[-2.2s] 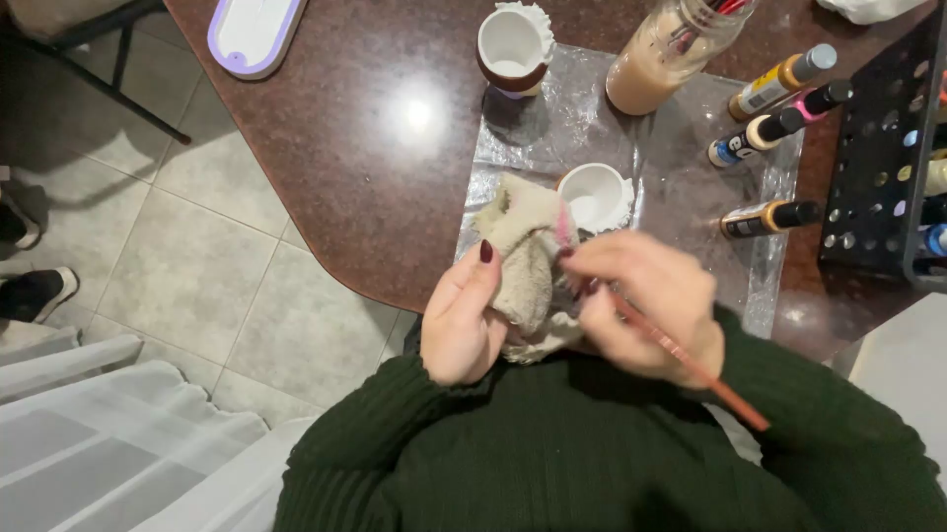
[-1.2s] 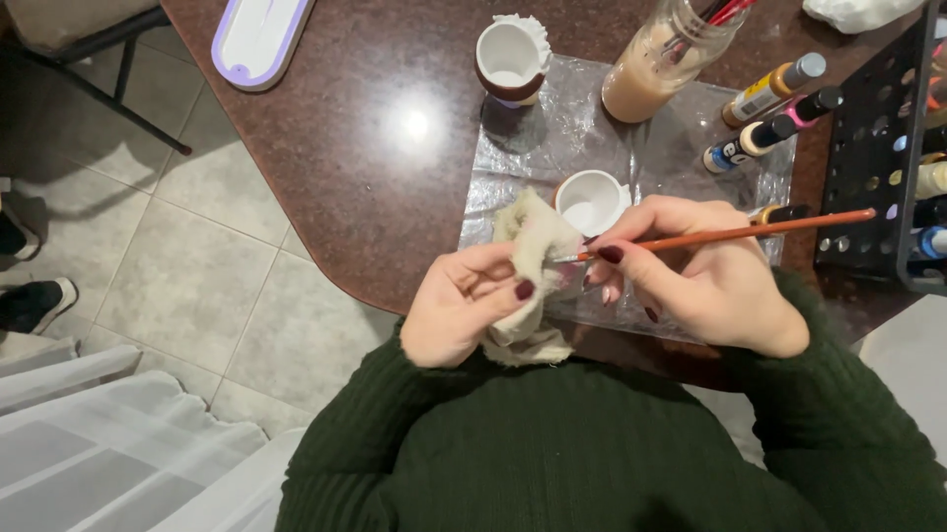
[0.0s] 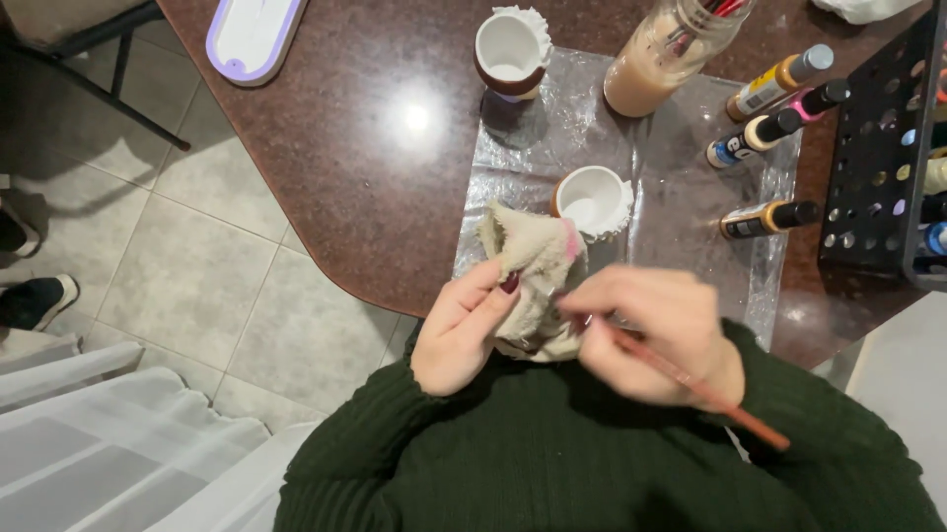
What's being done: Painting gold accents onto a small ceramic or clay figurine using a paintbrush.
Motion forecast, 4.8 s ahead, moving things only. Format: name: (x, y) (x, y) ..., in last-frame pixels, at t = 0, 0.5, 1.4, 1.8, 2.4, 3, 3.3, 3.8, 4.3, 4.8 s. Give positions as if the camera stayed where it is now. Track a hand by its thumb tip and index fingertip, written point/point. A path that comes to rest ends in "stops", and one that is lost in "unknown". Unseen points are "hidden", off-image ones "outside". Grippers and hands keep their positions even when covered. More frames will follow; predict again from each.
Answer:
beige cloth rag: (536, 278) (445, 224) (357, 72) (363, 89) stops
orange-handled paintbrush: (661, 365) outside (791, 272) (805, 284) stops
gold paint bottle: (755, 222) (755, 222) (755, 222) (755, 222) (729, 247) (667, 311) (813, 314) outside (731, 394) (623, 288)
small black bottle cap: (799, 213) (799, 213) (799, 213) (799, 213) (786, 228) (702, 283) hidden hidden hidden (665, 276)
left hand: (509, 286)/(537, 255) (346, 239)/(347, 161) (342, 167)/(351, 164) (399, 205)/(400, 183) (554, 320)/(617, 288) (665, 340)/(668, 300) (645, 380)/(687, 303) (617, 344)/(652, 288) (627, 375)/(656, 271) (617, 309)/(623, 270)
right hand: (594, 305)/(582, 288) (877, 316)/(882, 271) (704, 330)/(703, 313) (767, 295)/(783, 278) (754, 245)/(815, 187) (644, 365)/(707, 286) (741, 310)/(847, 264) outside outside (701, 281)/(695, 240)

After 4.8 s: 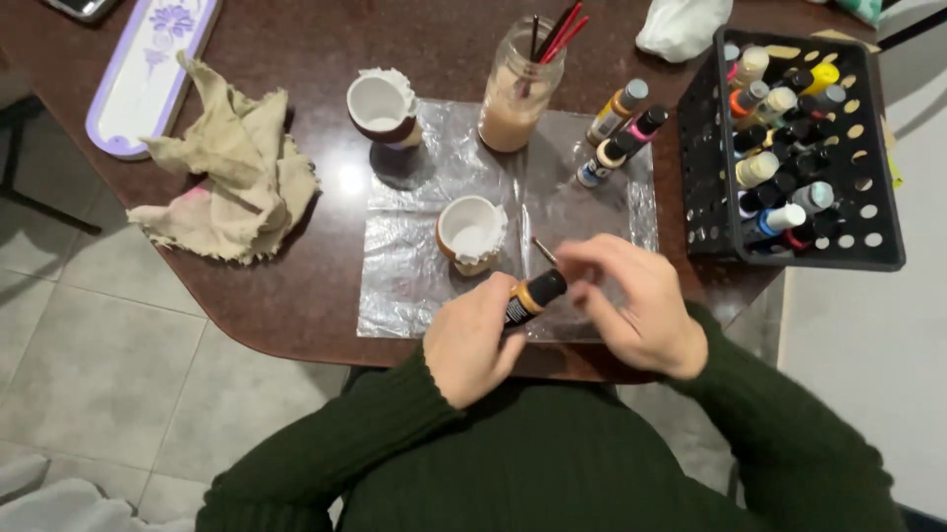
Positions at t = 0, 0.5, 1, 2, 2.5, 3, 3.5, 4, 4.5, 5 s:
orange-handled paintbrush: (550, 256) (550, 256) (550, 256) (550, 256) (550, 256) (550, 256) (550, 256) (550, 256) (550, 256) (592, 270)
gold paint bottle: (522, 303) (524, 348) (518, 330) (507, 346) (501, 345) (531, 340) (639, 201) (624, 205) stops
small black bottle cap: (547, 285) (550, 299) (554, 314) (591, 310) (561, 233) (570, 237) stops
left hand: (522, 323)/(518, 286) (554, 379)/(555, 354) (549, 357)/(546, 323) (530, 367)/(523, 339) (505, 368)/(522, 332) (530, 366)/(540, 324) (510, 387)/(508, 378) (502, 367)/(506, 350) (543, 433)/(555, 395) (488, 372)/(477, 365)
right hand: (572, 284)/(563, 249) (534, 331)/(565, 312) (563, 330)/(543, 302) (608, 316)/(597, 294) (572, 246)/(567, 213) (549, 350)/(541, 310) (634, 209)/(659, 184) (646, 284)/(639, 279) (541, 444)/(529, 436) (582, 281)/(591, 269)

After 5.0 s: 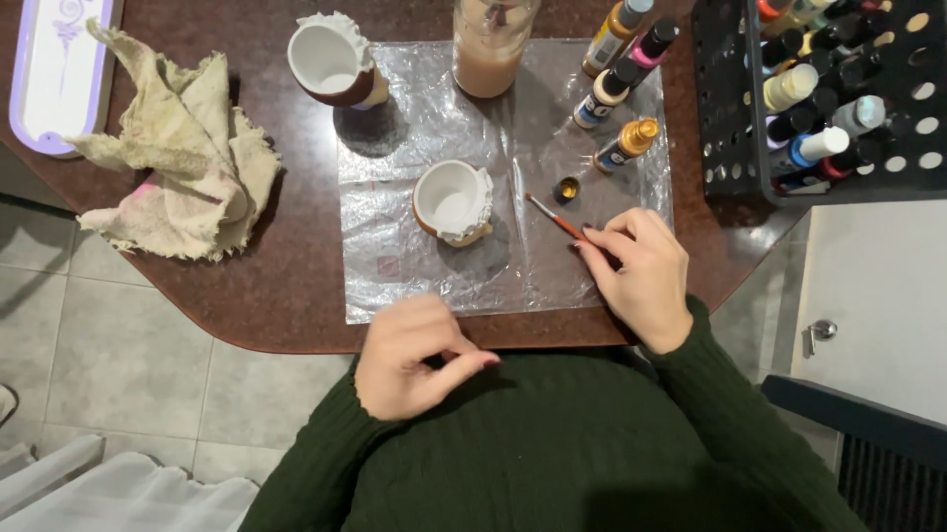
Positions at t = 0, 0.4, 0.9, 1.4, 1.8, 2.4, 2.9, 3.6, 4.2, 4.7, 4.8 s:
orange-handled paintbrush: (586, 241) (623, 269) (682, 295) (567, 261) (575, 263) (566, 266) (575, 283) (571, 261) (775, 258) (654, 175) (651, 174)
girl figurine pot with light brown hair: (453, 202) (453, 202) (476, 240) (504, 307) (507, 305) (504, 320) (504, 338) (495, 293) (459, 248) (487, 255) (488, 254)
left hand: (479, 357)/(467, 350) (501, 252)/(461, 187) (497, 273)/(444, 173) (499, 339)/(485, 206) (477, 382)/(453, 199) (502, 364)/(434, 278) (497, 380)/(443, 302) (500, 398)/(439, 237) (451, 269)/(469, 201) (495, 282)/(500, 227) (496, 280)/(501, 226)
right hand: (581, 245)/(590, 231) (625, 267)/(610, 256) (658, 304)/(664, 278) (535, 366)/(534, 238) (538, 361)/(546, 232) (548, 358)/(542, 247) (537, 374)/(549, 275) (521, 356)/(550, 232) (705, 245)/(700, 208) (616, 175)/(607, 177) (613, 174)/(604, 174)

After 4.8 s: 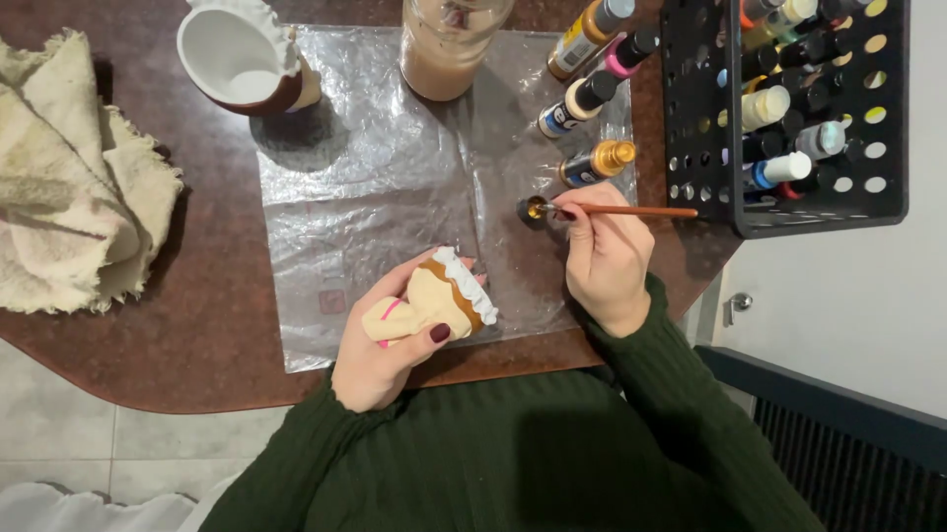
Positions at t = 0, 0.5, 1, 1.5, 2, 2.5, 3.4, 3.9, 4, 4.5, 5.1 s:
orange-handled paintbrush: (614, 210) (618, 206) (667, 347) (610, 373) (612, 378) (616, 370) (612, 370) (611, 374) (623, 370) (626, 373) (629, 376)
girl figurine pot with light brown hair: (434, 300) (436, 298) (420, 297) (417, 300) (417, 306) stops
left hand: (445, 329)/(446, 253) (448, 327)/(447, 252) (416, 318)/(436, 261) (412, 317)/(430, 267) (417, 323)/(437, 265) stops
right hand: (572, 201)/(561, 199) (573, 199)/(562, 196) (585, 317)/(596, 305) (528, 343)/(536, 326) (533, 344)/(542, 326) (531, 344)/(539, 329) (531, 347)/(536, 329) (533, 344)/(540, 330) (532, 347)/(536, 333) (536, 345)/(541, 334) (544, 344)/(549, 335)

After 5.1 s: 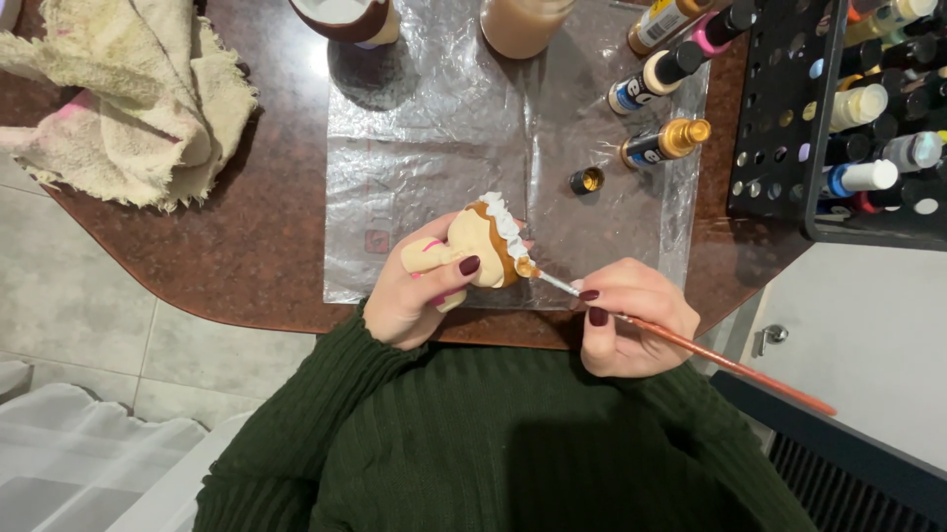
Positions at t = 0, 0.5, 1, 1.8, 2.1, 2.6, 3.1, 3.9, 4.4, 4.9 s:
orange-handled paintbrush: (678, 340) (682, 341) (678, 325) (686, 304) (684, 308) (683, 306) (680, 321) (680, 201) (681, 310) (643, 341)
right hand: (593, 299)/(600, 290) (593, 299)/(602, 291) (588, 292)/(596, 280) (597, 284)/(600, 274) (596, 286)/(598, 276) (593, 284)/(597, 273) (599, 289)/(603, 279) (618, 187)/(616, 179) (630, 268)/(629, 260) (581, 298)/(579, 285)

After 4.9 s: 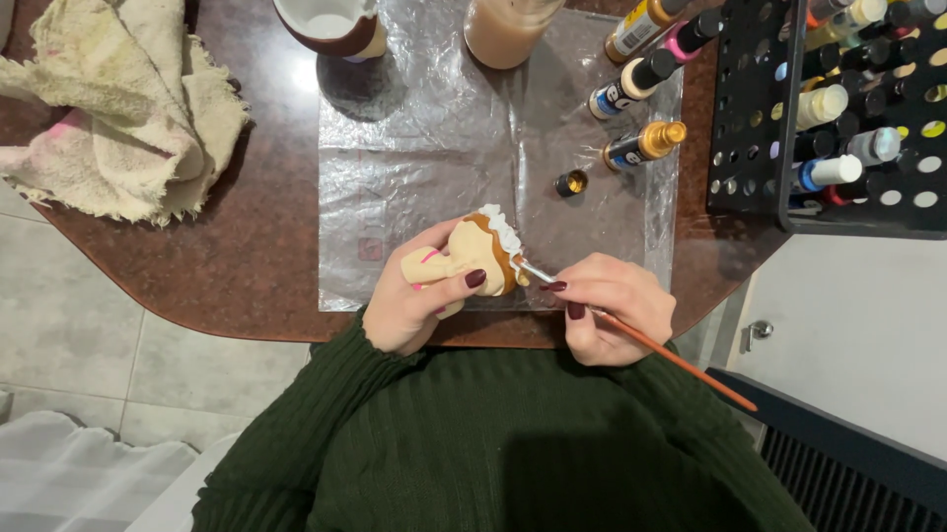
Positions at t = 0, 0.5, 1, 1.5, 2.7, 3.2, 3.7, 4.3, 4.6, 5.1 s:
orange-handled paintbrush: (633, 332) (635, 332) (643, 335) (641, 336) (648, 337) (650, 336) (661, 310) (660, 310) (734, 265) (668, 198)
left hand: (476, 282)/(486, 222) (476, 284)/(486, 222) (480, 286)/(485, 222) (480, 286)/(485, 222) (480, 286)/(485, 222) (480, 285)/(484, 221) (478, 284)/(487, 222) (480, 284)/(491, 222) (447, 252)/(490, 215) (441, 247)/(487, 220)
right hand: (572, 295)/(570, 282) (577, 295)/(574, 282) (580, 297)/(576, 286) (576, 298)/(574, 287) (578, 301)/(577, 291) (583, 299)/(579, 291) (600, 288)/(599, 277) (593, 286)/(592, 275) (646, 259)/(647, 243) (549, 226)/(541, 222)

